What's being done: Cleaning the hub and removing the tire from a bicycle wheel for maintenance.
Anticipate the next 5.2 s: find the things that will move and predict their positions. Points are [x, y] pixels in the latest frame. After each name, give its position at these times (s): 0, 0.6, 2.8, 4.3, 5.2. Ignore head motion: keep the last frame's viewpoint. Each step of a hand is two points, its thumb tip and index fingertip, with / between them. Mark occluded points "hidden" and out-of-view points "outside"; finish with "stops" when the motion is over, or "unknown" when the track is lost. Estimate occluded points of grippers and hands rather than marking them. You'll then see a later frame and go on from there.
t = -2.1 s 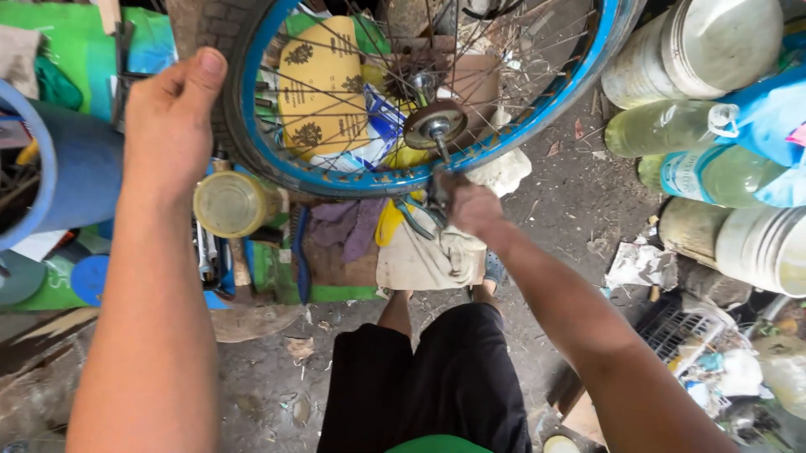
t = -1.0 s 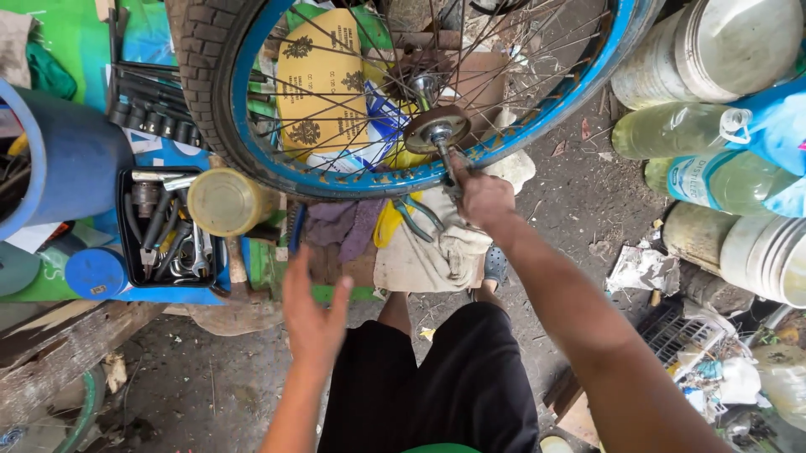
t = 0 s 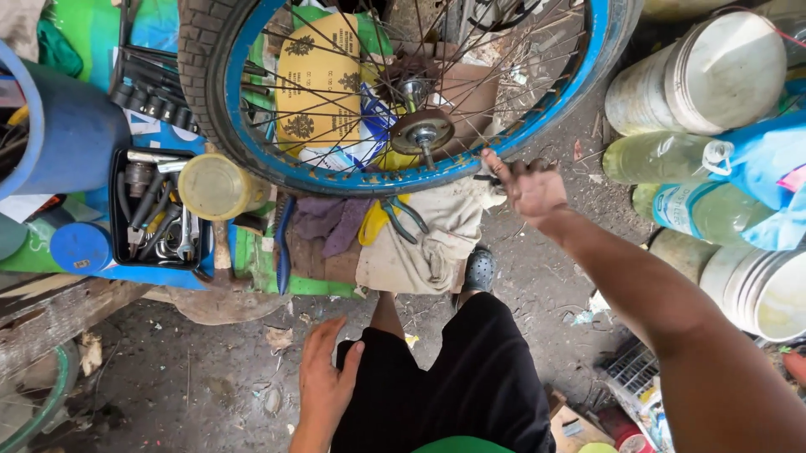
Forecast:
small dirty gray rag: [506, 174] [529, 155] [432, 179] [427, 182] [463, 177]
left hand: [357, 344]/[345, 320] [379, 350]/[366, 329] [246, 102]/[164, 44] [341, 330]/[332, 307] [439, 282]/[372, 241]
right hand: [513, 179]/[483, 150] [546, 172]/[501, 138] [428, 177]/[427, 168] [434, 209]/[430, 184] [455, 195]/[462, 163]

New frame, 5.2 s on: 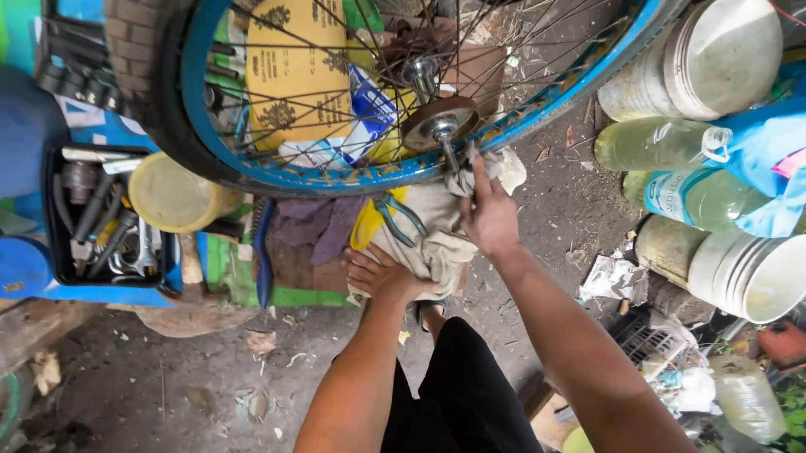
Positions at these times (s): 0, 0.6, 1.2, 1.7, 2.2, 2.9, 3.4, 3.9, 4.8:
small dirty gray rag: [469, 174] [449, 156] [459, 160] [512, 192] [489, 143] [499, 158] [499, 151] [584, 231] [508, 133]
right hand: [460, 194]/[468, 158] [440, 174]/[444, 159] [469, 165]/[460, 141] [513, 189]/[510, 180] [475, 176]/[465, 137] [487, 180]/[491, 148] [492, 184]/[488, 159] [614, 227]/[607, 235] [504, 146]/[499, 127]

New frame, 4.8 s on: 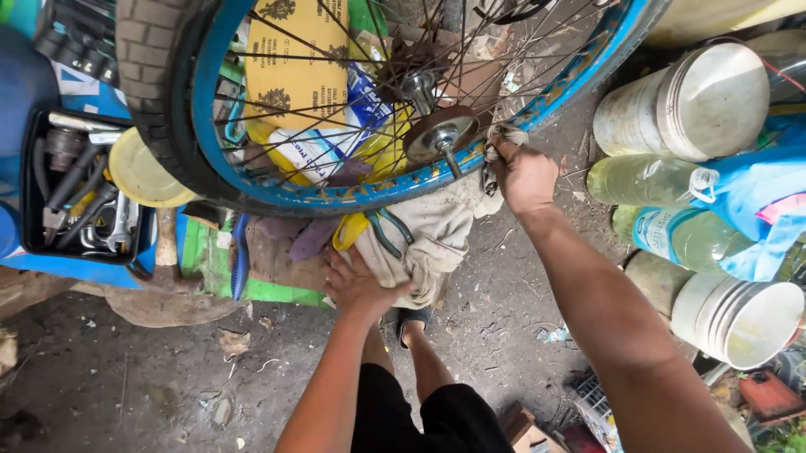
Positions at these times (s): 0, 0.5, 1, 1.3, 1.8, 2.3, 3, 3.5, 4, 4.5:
bicycle wheel with blue rim: [419, 88] [408, 94] [421, 74] [415, 68] stops
small dirty gray rag: [499, 151] [472, 174] [396, 185] [394, 183] [393, 177] [390, 180] [435, 201] [422, 188] [391, 186] [441, 219]
left hand: [412, 287]/[343, 248] [236, 198]/[199, 185] [238, 56]/outside [310, 31]/outside [310, 33]/outside [197, 43]/outside [304, 246]/[256, 213] [302, 342]/[289, 312] [315, 360]/[308, 333] [388, 293]/[368, 246]
right hand: [494, 163]/[491, 144] [459, 171]/[457, 157] [385, 200]/[386, 169] [382, 198]/[389, 174] [389, 200]/[391, 168] [380, 191]/[381, 175] [431, 215]/[431, 206] [413, 211]/[409, 161] [395, 209]/[395, 161] [440, 218]/[437, 209]

